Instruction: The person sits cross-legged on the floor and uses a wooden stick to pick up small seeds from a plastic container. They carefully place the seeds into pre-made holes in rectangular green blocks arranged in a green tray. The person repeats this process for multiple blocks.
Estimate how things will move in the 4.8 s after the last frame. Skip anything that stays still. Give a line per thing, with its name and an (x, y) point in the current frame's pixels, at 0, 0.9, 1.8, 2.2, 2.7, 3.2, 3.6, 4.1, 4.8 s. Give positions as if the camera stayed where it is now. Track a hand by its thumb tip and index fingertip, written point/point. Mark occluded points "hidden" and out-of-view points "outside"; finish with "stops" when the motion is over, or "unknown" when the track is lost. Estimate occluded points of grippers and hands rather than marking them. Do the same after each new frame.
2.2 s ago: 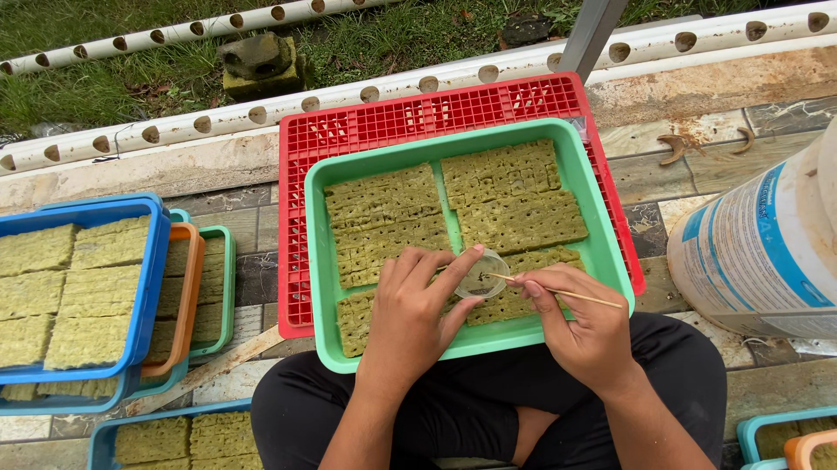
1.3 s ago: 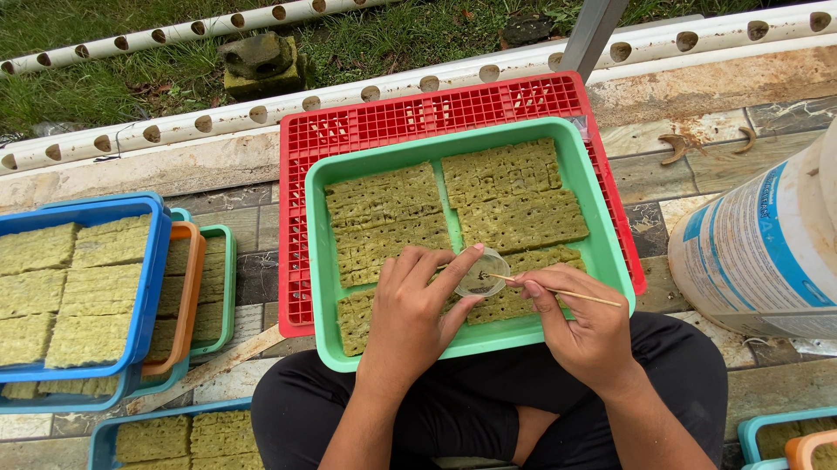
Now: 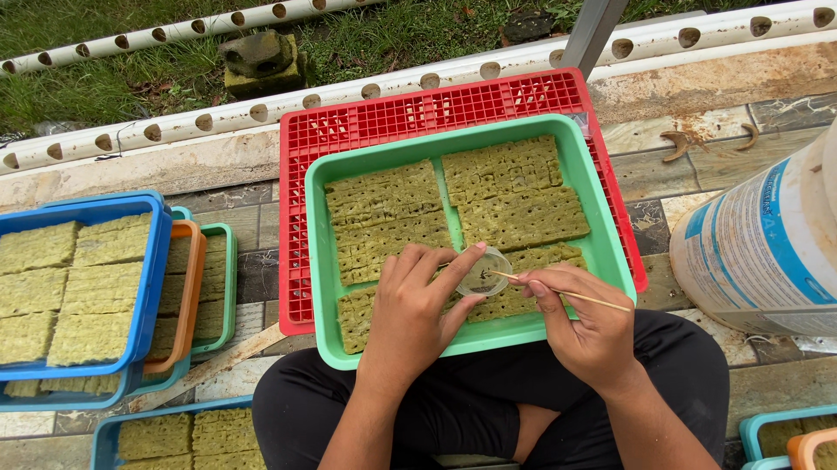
thin wooden stick: (561, 290) (532, 305) (546, 300) (547, 300) (583, 270) (600, 253) (579, 276) (564, 283) (569, 286)
right hand: (533, 282)/(519, 280) (511, 301)/(489, 271) (517, 297)/(488, 275) (520, 298)/(490, 275) (566, 268)/(546, 291) (608, 238)/(584, 268) (546, 269)/(530, 282) (534, 271)/(516, 284) (537, 272)/(517, 282)

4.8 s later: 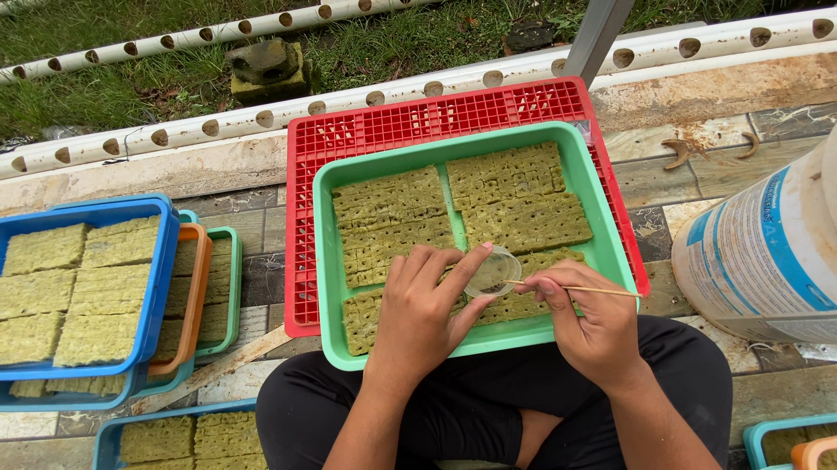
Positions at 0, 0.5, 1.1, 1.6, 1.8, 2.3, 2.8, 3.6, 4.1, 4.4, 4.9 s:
small clear plastic seed container: (492, 272) (477, 262) (474, 260) (476, 262) (476, 260) (480, 263) (476, 262) (482, 264) stops
thin wooden stick: (573, 289) (568, 286) (553, 285) (564, 270) (556, 274) (574, 284) (556, 277) (559, 293) stops
left hand: (492, 295)/(491, 247) (480, 285)/(472, 238) (478, 284)/(469, 235) (480, 287)/(470, 238) (479, 288)/(471, 237) (484, 290)/(477, 240) (480, 287)/(473, 240) (486, 291)/(478, 241) stops

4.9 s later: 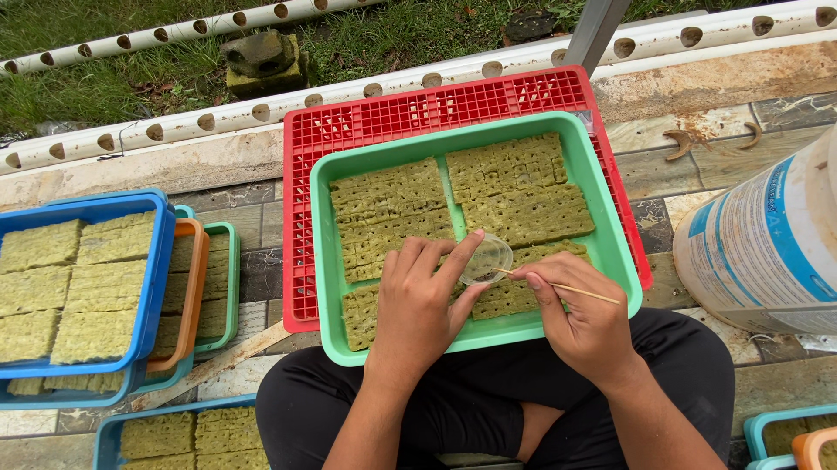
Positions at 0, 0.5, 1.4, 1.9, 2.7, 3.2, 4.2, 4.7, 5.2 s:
thin wooden stick: (557, 286) (554, 286) (554, 287) (553, 288) (578, 270) (565, 263) (558, 265) (562, 267) (553, 274)
right hand: (530, 269)/(510, 277) (529, 270)/(510, 277) (528, 269)/(510, 277) (528, 271)/(510, 280) (551, 261)/(532, 277) (545, 260)/(532, 279) (539, 263)/(527, 283) (541, 266)/(531, 287) (533, 275)/(527, 298)

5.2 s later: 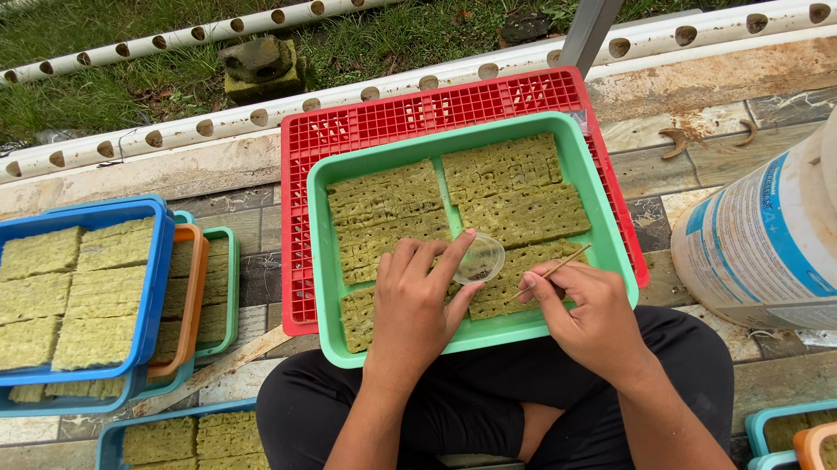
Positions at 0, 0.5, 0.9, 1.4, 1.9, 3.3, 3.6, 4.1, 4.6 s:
thin wooden stick: (549, 273) (544, 278) (562, 265) (573, 265) stops
right hand: (529, 274)/(523, 297) (523, 277)/(519, 296) (542, 265)/(534, 283) (551, 265)/(544, 290) (546, 262)/(545, 292) (546, 263)/(546, 295) (551, 259)/(546, 284) (549, 259)/(541, 281) (549, 261)/(539, 279)

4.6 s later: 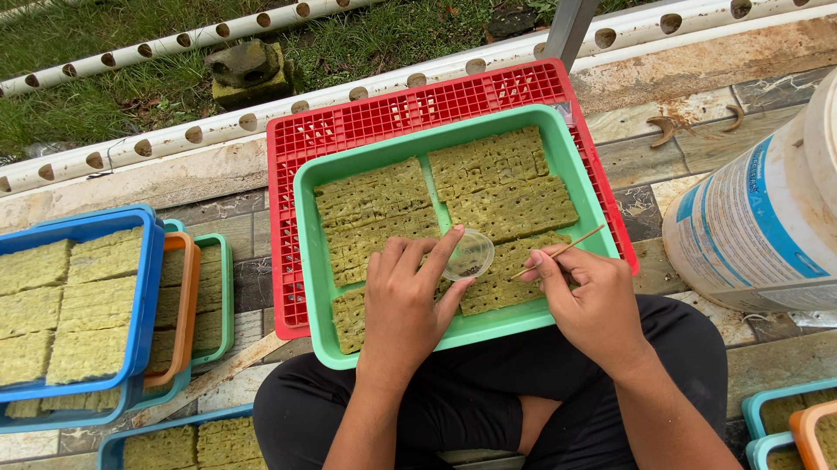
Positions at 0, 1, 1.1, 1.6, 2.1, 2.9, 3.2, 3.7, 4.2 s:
thin wooden stick: (557, 252) (562, 249) (561, 248) (562, 249) (560, 241) (557, 239) (557, 239) (556, 241) (564, 233)
right hand: (537, 255)/(527, 272) (542, 242)/(526, 260) (541, 244)/(525, 262) (542, 243)/(528, 262) (541, 235)/(524, 256) (536, 235)/(520, 255) (537, 236)/(521, 257) (535, 237)/(520, 257) (547, 226)/(530, 241)

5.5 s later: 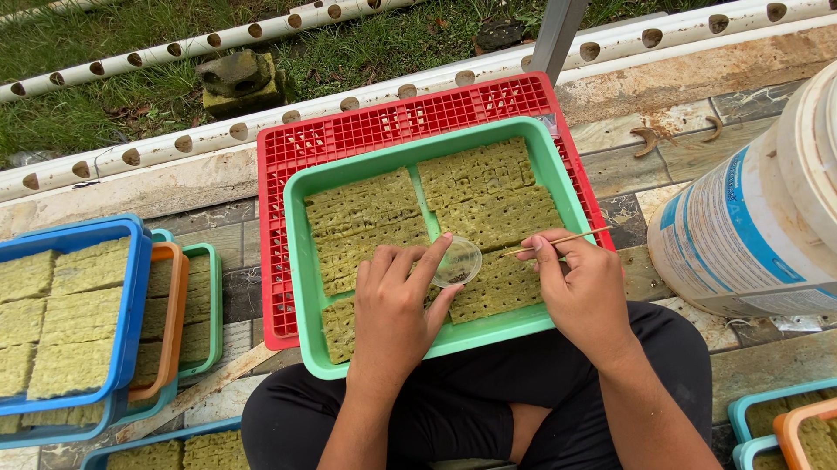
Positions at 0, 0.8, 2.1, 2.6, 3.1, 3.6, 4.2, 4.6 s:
thin wooden stick: (557, 242) (560, 238) (561, 245) (543, 246) (539, 262) (529, 268) stops
right hand: (541, 234)/(523, 249) (544, 232)/(527, 247) (544, 242)/(531, 263) (524, 247)/(523, 269) (509, 257)/(506, 279) (501, 263)/(497, 284) stops

